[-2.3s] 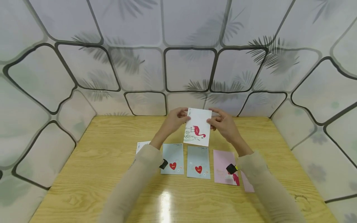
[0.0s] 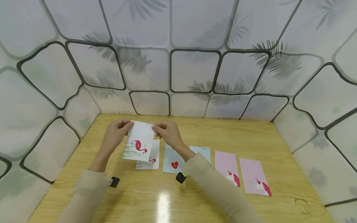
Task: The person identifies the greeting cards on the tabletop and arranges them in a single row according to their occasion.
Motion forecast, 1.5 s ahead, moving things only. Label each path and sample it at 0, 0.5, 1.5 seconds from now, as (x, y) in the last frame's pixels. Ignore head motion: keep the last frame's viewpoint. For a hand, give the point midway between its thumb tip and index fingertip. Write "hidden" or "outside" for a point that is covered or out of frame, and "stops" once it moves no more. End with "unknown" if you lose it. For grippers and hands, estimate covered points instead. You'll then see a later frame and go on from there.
white flamingo greeting card: (139, 141) (130, 145) (120, 150)
left hand: (133, 123) (125, 127) (116, 133)
right hand: (152, 128) (144, 132) (134, 138)

